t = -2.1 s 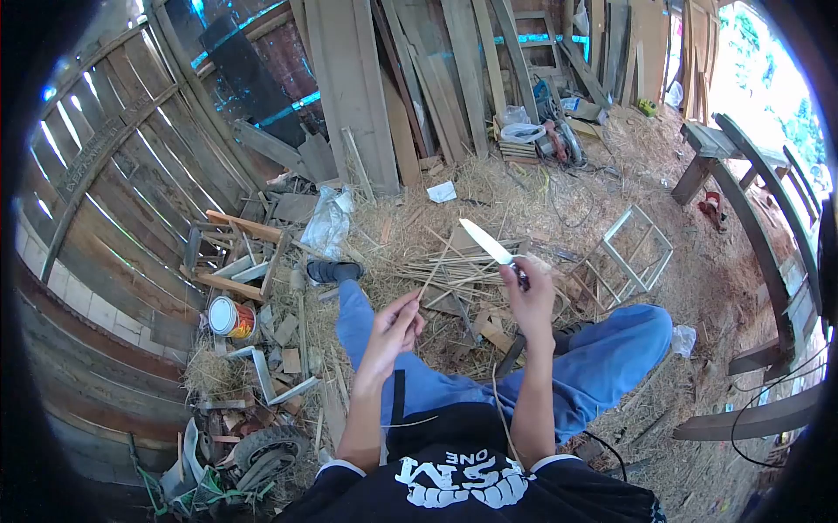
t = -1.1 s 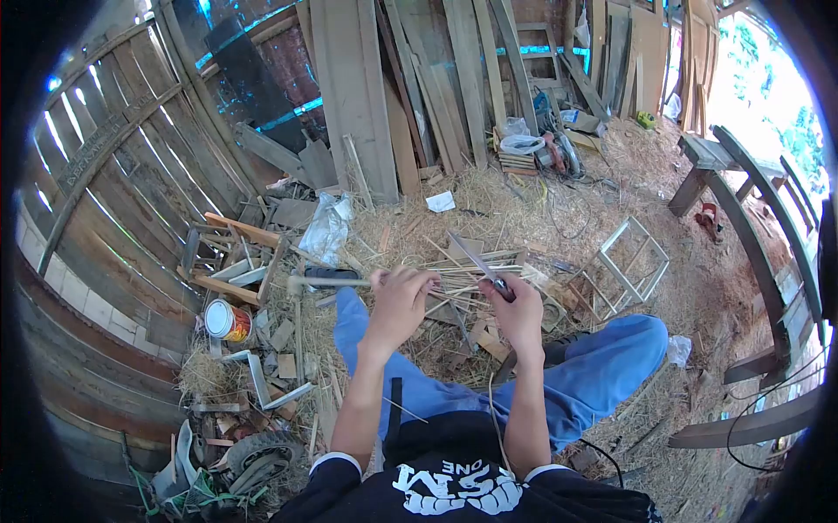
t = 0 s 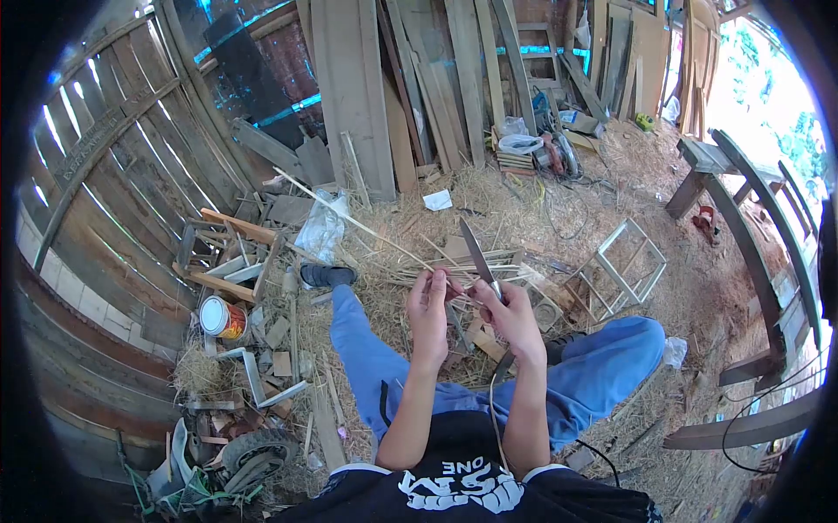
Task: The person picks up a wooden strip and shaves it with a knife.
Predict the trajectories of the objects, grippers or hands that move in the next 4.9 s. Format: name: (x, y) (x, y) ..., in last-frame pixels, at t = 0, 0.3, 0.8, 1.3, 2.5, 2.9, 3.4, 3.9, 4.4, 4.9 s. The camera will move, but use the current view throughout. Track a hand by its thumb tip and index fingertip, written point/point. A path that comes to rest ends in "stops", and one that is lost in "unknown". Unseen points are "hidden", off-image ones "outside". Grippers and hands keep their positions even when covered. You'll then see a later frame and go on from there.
knife with dark handle: (481, 261) (480, 265) (461, 274) (458, 287) (462, 289) (485, 275) (463, 273) (472, 277) (461, 286) (476, 280)
thin wooden strip: (372, 233) (402, 216) (472, 206) (481, 222) (479, 266) (454, 291) (442, 279) (453, 273) (456, 298) (430, 320)
left hand: (438, 274)/(448, 273) (440, 275)/(450, 275) (455, 286)/(460, 277) (444, 306)/(452, 308) (444, 327)/(452, 306) (423, 337)/(434, 322) (435, 293)/(445, 281) (443, 295)/(455, 283) (451, 312)/(458, 298) (426, 328)/(439, 321)
right hand: (478, 284)/(480, 305) (485, 282)/(496, 296) (474, 290)/(482, 278) (474, 300)/(480, 283) (476, 302)/(485, 285) (498, 289)/(507, 275) (478, 289)/(490, 274) (485, 296)/(493, 282) (473, 302)/(486, 282) (489, 296)/(500, 283)

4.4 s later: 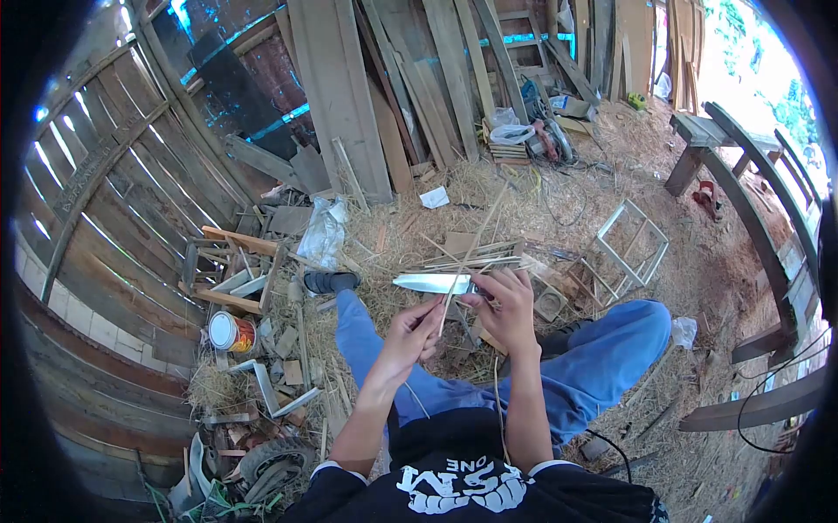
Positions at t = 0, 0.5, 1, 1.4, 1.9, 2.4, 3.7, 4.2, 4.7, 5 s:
knife with dark handle: (450, 284) (467, 276) (450, 270) (453, 276) (440, 291) (469, 276) (418, 293) (416, 300) (422, 311) (428, 310)
thin wooden strip: (446, 295) (424, 320) (421, 300) (428, 308) (430, 315) (416, 324) (422, 279) (423, 282) (430, 293) (418, 320)
left hand: (442, 311)/(450, 295) (420, 328)/(434, 319) (424, 289)/(439, 282) (435, 291)/(446, 283) (432, 317)/(441, 301) (420, 329)/(431, 315) (418, 295)/(421, 276) (416, 299)/(416, 274) (423, 316)/(427, 291) (416, 322)/(423, 299)
right hand: (464, 299)/(475, 277) (481, 291)/(491, 277) (465, 286)/(475, 274) (464, 292)/(474, 277) (453, 307)/(465, 285) (490, 291)/(499, 280) (437, 306)/(443, 288) (434, 312)/(436, 290) (437, 325)/(446, 298) (442, 321)/(453, 297)

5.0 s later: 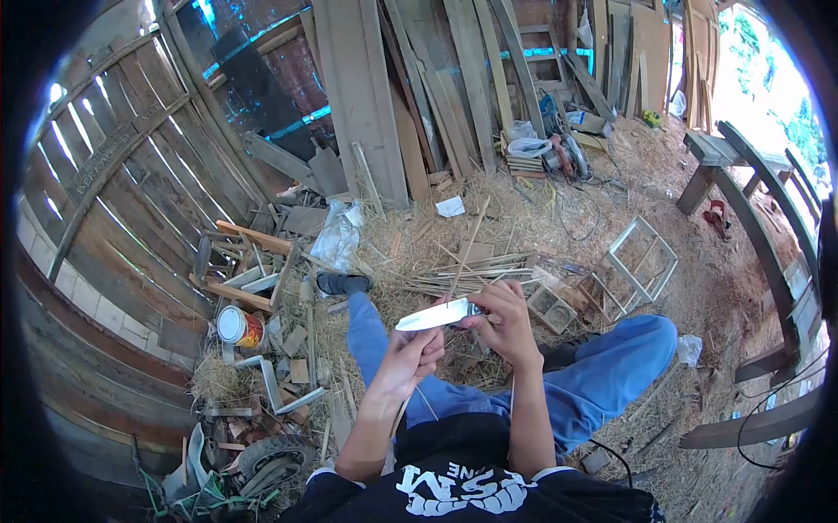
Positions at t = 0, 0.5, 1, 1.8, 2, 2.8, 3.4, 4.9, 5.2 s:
knife with dark handle: (448, 312) (471, 286) (468, 281) (456, 288) (456, 292) (475, 288) (456, 290) (500, 254) (461, 279)
thin wooden strip: (437, 322) (432, 334) (434, 321) (444, 326) (445, 330) (429, 343) (438, 340) (450, 314) (446, 304)
left hand: (435, 323)/(443, 302) (426, 338)/(434, 322) (435, 298)/(441, 280) (452, 305)/(464, 298) (454, 315)/(464, 302) (434, 340)/(442, 322) (447, 330)/(454, 313) (454, 318)/(453, 296) (450, 308)/(452, 289)
right hand: (461, 324)/(472, 302) (483, 301)/(492, 286) (481, 296)/(491, 284) (468, 302)/(480, 287) (469, 305)/(481, 288) (487, 301)/(497, 289) (470, 304)/(477, 290) (505, 271)/(500, 273) (476, 291)/(477, 282)

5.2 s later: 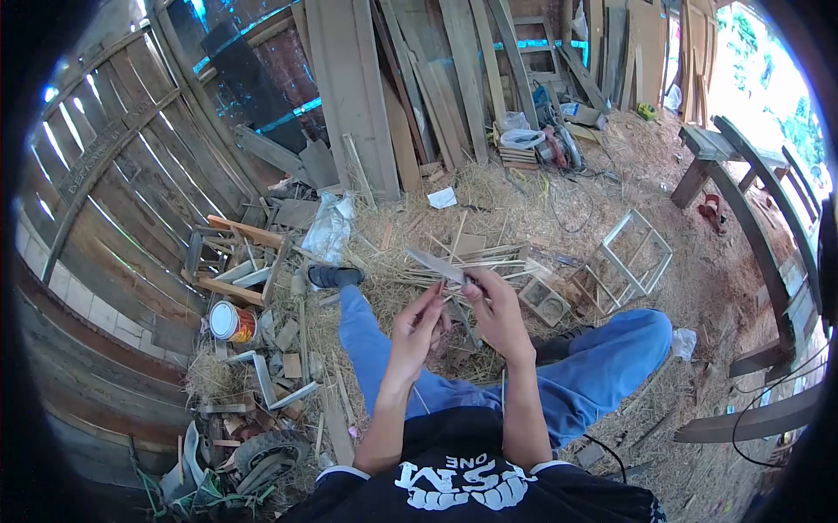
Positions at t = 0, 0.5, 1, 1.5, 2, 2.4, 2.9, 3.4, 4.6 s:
knife with dark handle: (450, 272) (426, 289) (436, 298) (471, 284) (422, 291) (464, 283) (485, 262) (424, 292) (452, 275)
thin wooden strip: (436, 298) (427, 303) (426, 315) (415, 330) (410, 329) (412, 336) (409, 317) (426, 314) (412, 302)
left hand: (439, 302)/(442, 282) (426, 293)/(435, 282) (432, 305)/(437, 305) (417, 321)/(428, 318) (417, 317)/(423, 300) (422, 333)/(430, 313) (413, 305)/(414, 285) (428, 301)/(436, 309) (427, 277)/(431, 259)
right hand: (466, 285)/(467, 276) (445, 297)/(447, 282) (451, 306)/(458, 289) (486, 295)/(491, 280) (438, 304)/(444, 290) (486, 295)/(486, 282) (498, 278)/(505, 269) (443, 304)/(447, 288) (468, 287)/(473, 274)

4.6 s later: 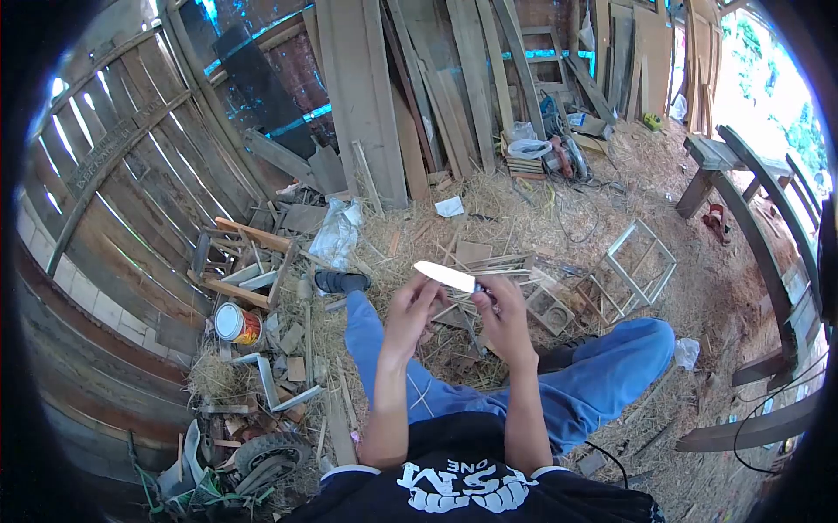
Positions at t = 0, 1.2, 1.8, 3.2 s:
knife with dark handle: (460, 281) (480, 285) (489, 269) (441, 288)
thin wooden strip: (420, 307) (437, 316) (423, 306) (424, 320)
left hand: (436, 283)/(439, 266) (461, 304)/(468, 298) (435, 293)/(434, 278) (438, 309)/(441, 294)
right hand: (475, 293)/(480, 280) (497, 295)/(502, 282) (501, 286)/(505, 277) (460, 302)/(465, 289)

